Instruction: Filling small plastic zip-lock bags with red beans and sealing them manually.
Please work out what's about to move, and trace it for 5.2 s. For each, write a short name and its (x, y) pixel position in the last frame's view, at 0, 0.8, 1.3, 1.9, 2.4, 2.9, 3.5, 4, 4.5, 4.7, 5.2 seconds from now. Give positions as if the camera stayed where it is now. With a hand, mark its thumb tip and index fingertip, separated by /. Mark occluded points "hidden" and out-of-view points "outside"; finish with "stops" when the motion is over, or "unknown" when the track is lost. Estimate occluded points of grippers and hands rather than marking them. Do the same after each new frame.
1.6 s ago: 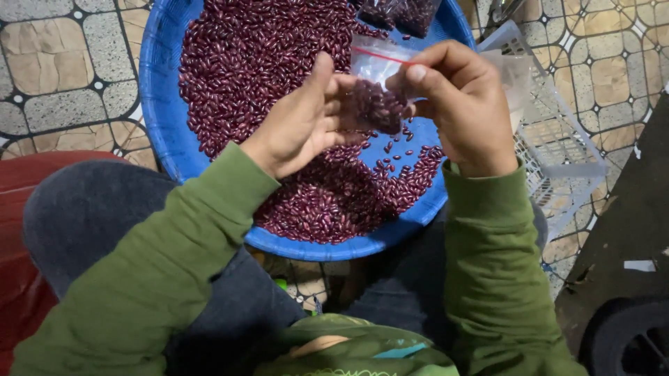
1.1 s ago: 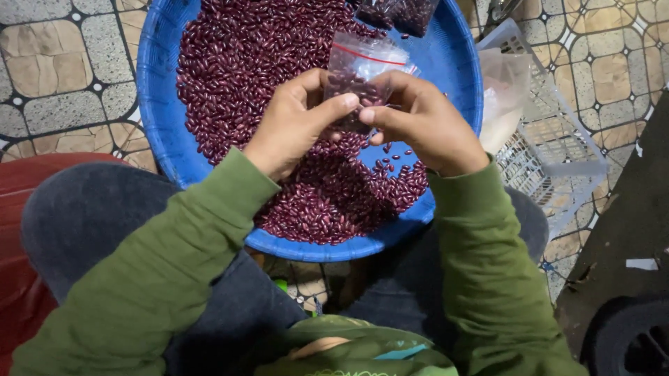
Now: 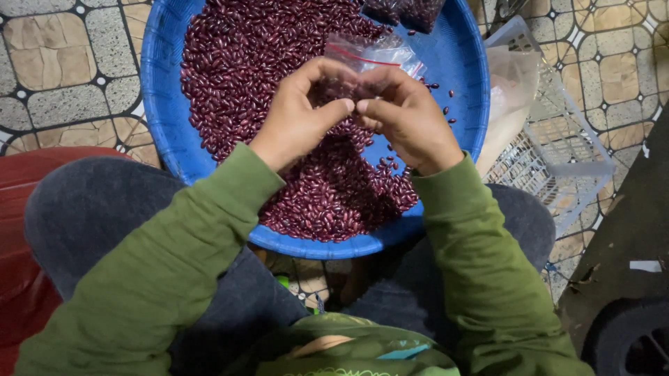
zip-lock bag filled with red beans: (355, 75) (383, 52) (375, 59) (372, 65) (363, 75) hidden (458, 16) (445, 14) (443, 23) stops
stack of empty zip-lock bags: (400, 59) (400, 59) (400, 59) (400, 59) (400, 59) (400, 59) (400, 59) (400, 59) (400, 59) (400, 59) (358, 77)
left hand: (350, 103)/(349, 81) (364, 94)/(352, 61) (356, 81)/(340, 88) (347, 98)/(336, 103) (322, 91)/(324, 111) (341, 80)/(347, 77) (363, 103)/(371, 77) (373, 124)/(381, 100) (374, 128)/(381, 103) (375, 129)/(382, 106) (379, 137)/(381, 112)
right hand: (361, 105)/(364, 85) (382, 89)/(383, 70) (416, 61)/(377, 74) (392, 93)/(379, 86) (387, 96)/(368, 98) (424, 61)/(410, 63) (477, 14)/(469, 9) (463, 20)/(458, 15) (472, 10)/outside (413, 33)/(407, 17) (347, 91)/(343, 64)

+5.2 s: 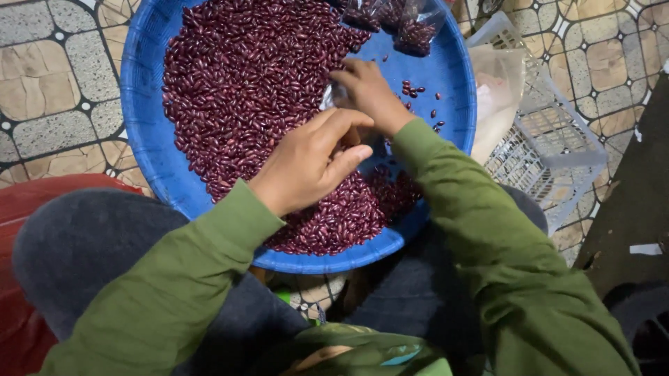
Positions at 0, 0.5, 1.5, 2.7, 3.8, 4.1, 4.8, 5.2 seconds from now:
single clear zip-lock bag: hidden hidden (362, 114) (362, 129) (332, 122) (333, 114) (330, 101) (336, 111)
stack of empty zip-lock bags: (337, 98) (352, 171) (394, 133) (418, 139) stops
left hand: (366, 150)/(367, 124) (355, 141)/(357, 124) (324, 118)/(323, 128) (335, 121)/(329, 134) (333, 134)/(324, 136) (313, 121)/(305, 123) (322, 129)/(317, 119) (321, 117)/(318, 110)
right hand: (335, 100)/(328, 73) (343, 118)/(346, 120) (412, 96)/(416, 94) (405, 98)/(403, 103) (339, 121)/(335, 127) (350, 115)/(344, 122) (334, 119)/(324, 117) (343, 112)/(345, 114)

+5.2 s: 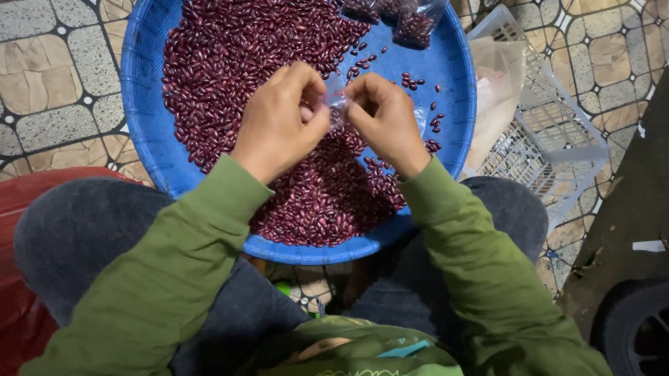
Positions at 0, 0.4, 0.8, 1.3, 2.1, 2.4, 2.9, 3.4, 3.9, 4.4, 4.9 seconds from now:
single clear zip-lock bag: (334, 100) (338, 121) (335, 125) (336, 112) (336, 110) (335, 109) (335, 103) (317, 91) (333, 108) (337, 118) (333, 105)
stack of empty zip-lock bags: (416, 123) (416, 123) (416, 123) (384, 146) (422, 107) stops
handful of red beans: hidden hidden hidden hidden hidden hidden (345, 160) (380, 112) (365, 129) (367, 129) (364, 121)
left hand: (320, 106)/(317, 99) (344, 157)/(349, 82) (347, 149)/(348, 89) (351, 141)/(342, 85) (346, 137)/(340, 79) (346, 137)/(336, 79) (346, 128)/(335, 74) (326, 108)/(316, 70) (347, 125)/(330, 90) (344, 121)/(318, 108) (311, 113)/(308, 114)
right hand: (342, 102)/(344, 103) (352, 112)/(361, 121) (348, 111)/(353, 119) (372, 109)/(368, 123) (323, 126)/(318, 103) (302, 151)/(305, 153) (329, 134)/(326, 147) (367, 93)/(370, 105) (345, 106)/(348, 113) (349, 111)/(347, 114) (351, 97)/(345, 102)

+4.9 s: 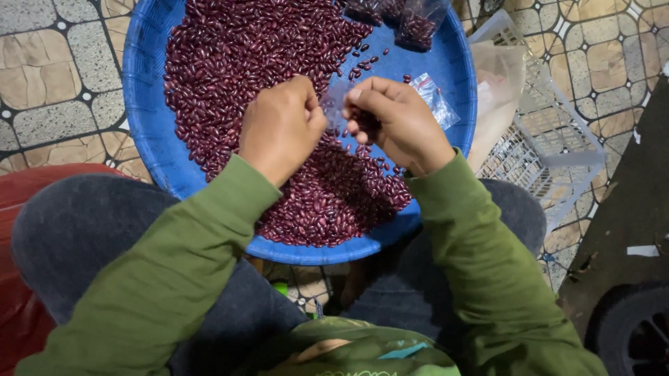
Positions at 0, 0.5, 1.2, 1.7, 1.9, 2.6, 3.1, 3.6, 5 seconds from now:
single clear zip-lock bag: (334, 104) (338, 90) (346, 93) (342, 84) (340, 89) (336, 101) stops
left hand: (313, 113)/(310, 113) (322, 109)/(318, 110) (323, 101)/(319, 105) (324, 99)/(316, 103) (326, 108)/(319, 109) (321, 97)/(319, 108) (321, 95)/(319, 108) (323, 96)/(321, 109) (326, 99)/(325, 108)
right hand: (353, 97)/(346, 102) (365, 93)/(346, 88) (346, 105)/(345, 112) (357, 97)/(341, 103) (363, 98)/(342, 94) (374, 102)/(353, 91) (376, 102)/(354, 91) stops

